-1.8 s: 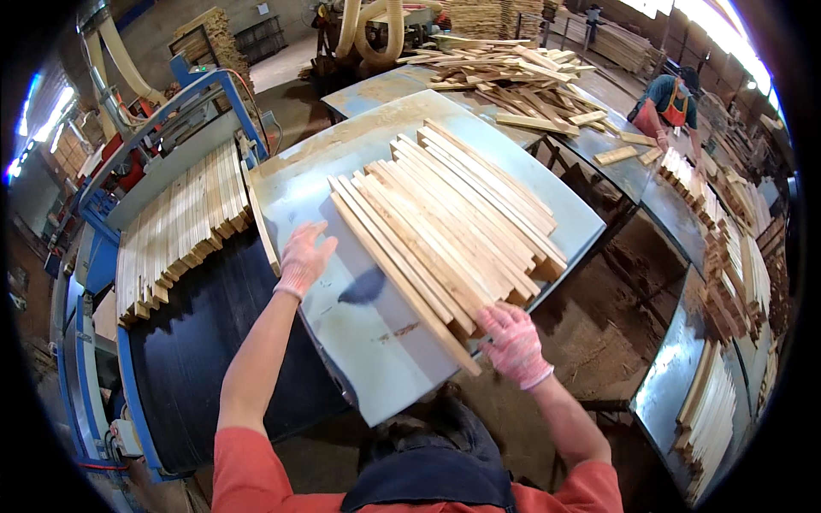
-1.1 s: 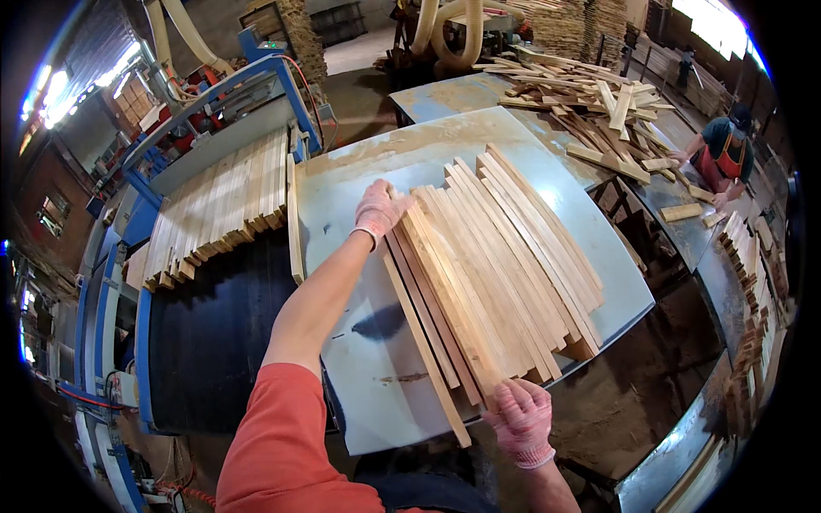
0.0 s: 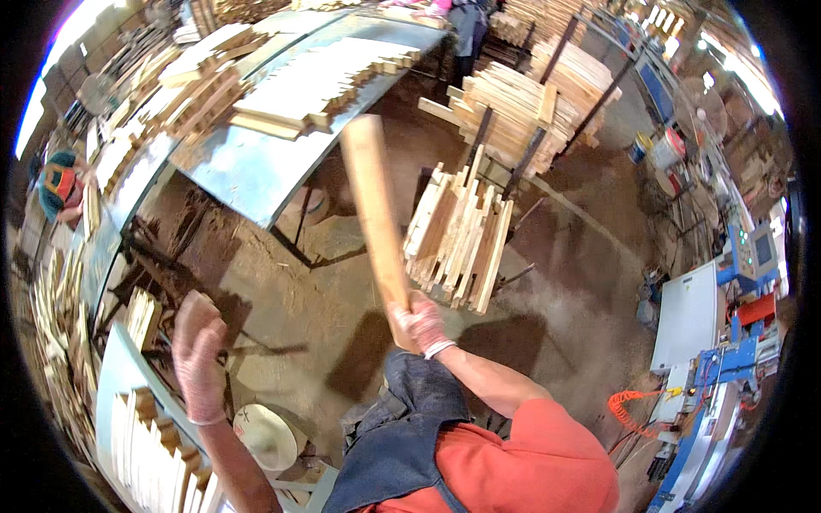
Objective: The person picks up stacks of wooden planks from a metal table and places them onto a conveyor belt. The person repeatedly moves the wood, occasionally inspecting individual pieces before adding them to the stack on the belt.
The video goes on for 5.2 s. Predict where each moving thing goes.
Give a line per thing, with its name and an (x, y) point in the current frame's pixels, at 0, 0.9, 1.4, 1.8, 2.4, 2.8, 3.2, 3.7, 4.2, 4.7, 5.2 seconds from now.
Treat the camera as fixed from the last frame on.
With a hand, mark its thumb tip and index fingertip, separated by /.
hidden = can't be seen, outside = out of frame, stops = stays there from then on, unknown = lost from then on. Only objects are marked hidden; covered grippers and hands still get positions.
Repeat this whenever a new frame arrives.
single wooden plank: (378, 224) (497, 254) (496, 265) (501, 258) hidden hidden hidden hidden hidden hidden hidden
stack of wooden planks: (154, 462) (154, 462) (154, 462) (154, 462) (154, 462) (154, 462) (154, 462) (154, 462) (165, 472) (168, 475) (175, 460)
left hand: (215, 328)/(203, 296) (326, 391)/(326, 392) (346, 387)/(344, 391) (361, 375)/(359, 381) outside outside outside outside (208, 474)/(206, 512) (211, 469)/(194, 503) (209, 504)/outside
right hand: (394, 302)/(398, 296) (491, 288)/(496, 292) (496, 287)/(492, 296) (485, 325)/(483, 332) (333, 318)/(336, 317) (255, 405)/(259, 405) (253, 464)/(254, 464) (241, 481)/(251, 482) (184, 424)/(193, 429) (178, 445)/(186, 444) (108, 413)/(107, 406)

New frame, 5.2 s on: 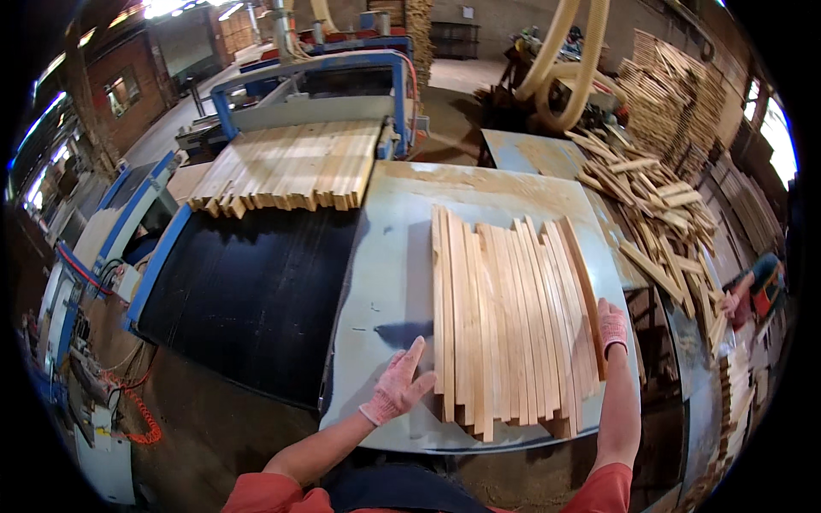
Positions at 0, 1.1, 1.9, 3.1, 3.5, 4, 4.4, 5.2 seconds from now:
stack of wooden planks: (511, 321) (472, 345) (469, 343) (262, 317) (174, 284) (181, 272) (202, 309) (202, 309)
left hand: (436, 378)/(417, 342) (403, 362)/(386, 330) (403, 352)/(389, 325) (238, 312)/(240, 287) (172, 279)/(162, 263) (167, 247)/(163, 232) (348, 407)/(367, 402) (450, 456)/(440, 448)
right hand: (601, 304)/(605, 303) (558, 334)/(558, 354) (552, 325)/(549, 328) (358, 316)/(365, 330) (222, 282)/(239, 285) (214, 338)/(216, 340) (377, 493)/(379, 481) outside

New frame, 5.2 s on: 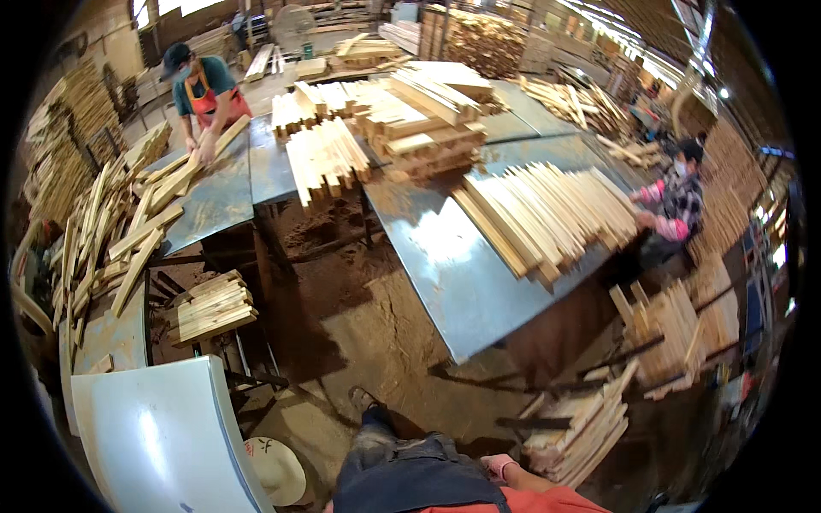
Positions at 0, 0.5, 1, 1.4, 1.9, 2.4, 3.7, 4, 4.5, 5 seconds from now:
stack of pale knotted planks: (326, 156) (326, 156) (325, 160) (319, 171) (315, 163) (301, 175) (223, 498) outside hidden hidden
left hand: (344, 488)/(343, 493) (293, 272)/(298, 279) (291, 208)/(282, 212) (282, 196)/(274, 194) (287, 171)/(281, 179) (279, 185)/(274, 194) outside unknown
right hand: (475, 459)/(479, 468) (383, 273)/(383, 276) (355, 157)/(371, 153) (353, 165)/(362, 170) (351, 158)/(358, 161) (340, 174)/(340, 176) (182, 438)/(173, 434) (171, 495)/(160, 479) unknown

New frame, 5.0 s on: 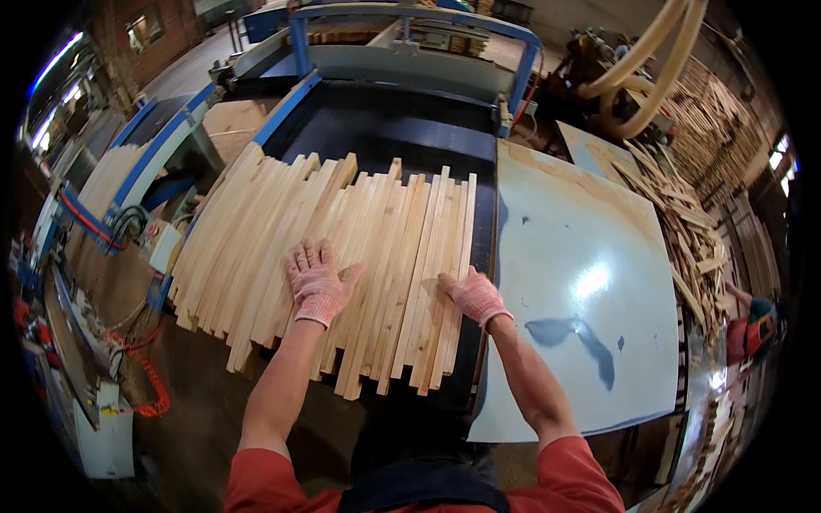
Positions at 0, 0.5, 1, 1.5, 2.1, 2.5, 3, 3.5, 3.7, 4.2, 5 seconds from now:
left hand: (355, 265)/(321, 239) (391, 269)/(373, 241) (551, 461)/(547, 458) (488, 454)/(485, 450) (600, 505)/(596, 504) outside outside outside outside outside outside
right hand: (442, 276)/(461, 272) (454, 375)/(447, 359) (538, 508)/(533, 512) outside outside outside unknown

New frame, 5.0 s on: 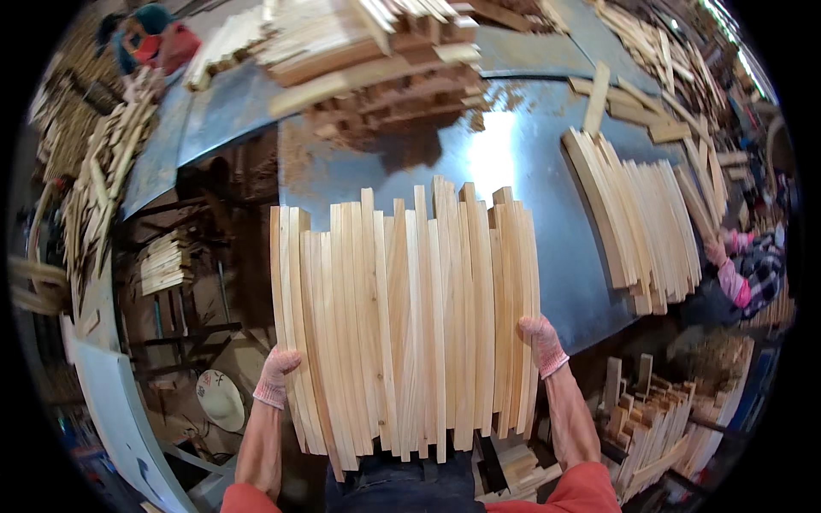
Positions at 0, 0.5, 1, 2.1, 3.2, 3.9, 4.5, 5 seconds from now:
stack of pale knotted planks: hidden outside outside outside outside outside (143, 507) (143, 507)
wide stack of wooden planks: (404, 327) (193, 382) (151, 452) (141, 459) (151, 433) (125, 452) stops
small bunch of wooden planks: hidden hidden hidden (145, 504) outside outside stops
long reddish wooden plank: hidden hidden hidden hidden hidden outside outside (149, 502)
left hand: (298, 355)/(309, 342) (174, 451)/(166, 425) (168, 510)/(167, 502) outside (168, 511)/outside outside unknown
right hand: (524, 316)/(511, 311) (255, 351)/(260, 344) (116, 395)/(120, 394) (99, 393)/(111, 394) (101, 389)/(107, 385) (144, 511)/(140, 500) outside (153, 502)/(150, 496)

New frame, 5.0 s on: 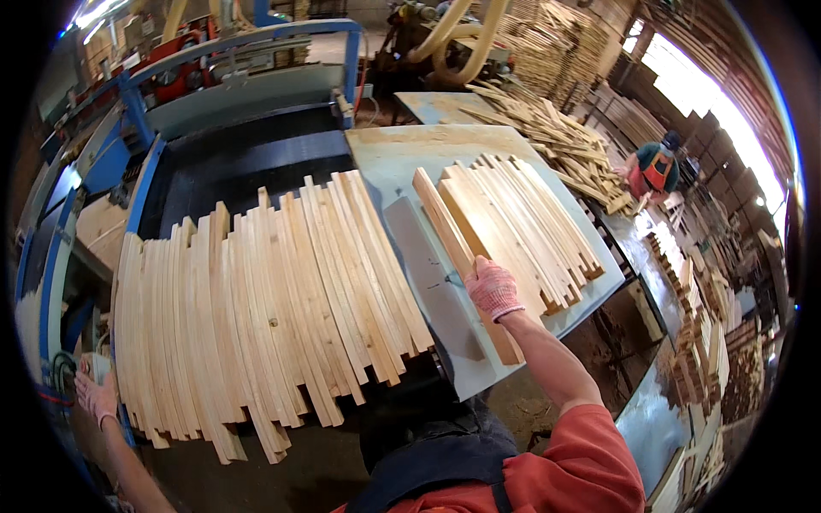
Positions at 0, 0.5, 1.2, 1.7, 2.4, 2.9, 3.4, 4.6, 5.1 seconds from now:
long reddish wooden plank: (464, 259) (468, 242) (495, 268) stops
broad golden wooden plank: hidden hidden (533, 228) (529, 236) (564, 238) (545, 283) (531, 318) (568, 337) (579, 354)
left hand: (104, 377)/(76, 372) (155, 341)/(132, 319) (465, 215)/(458, 195) (488, 173)/(475, 164) (516, 166)/(502, 151) (502, 212)/(496, 209) (484, 245)/(477, 246) (569, 288)/(557, 281) (581, 296)/(573, 295)
right hand: (473, 272)/(481, 270) (481, 270)/(486, 246) (578, 287)/(580, 281) (566, 303)/(568, 287) (591, 324)/(597, 309) (584, 369)/(585, 355) (572, 390)/(571, 378) (567, 384)/(560, 370) (573, 392)/(568, 379)

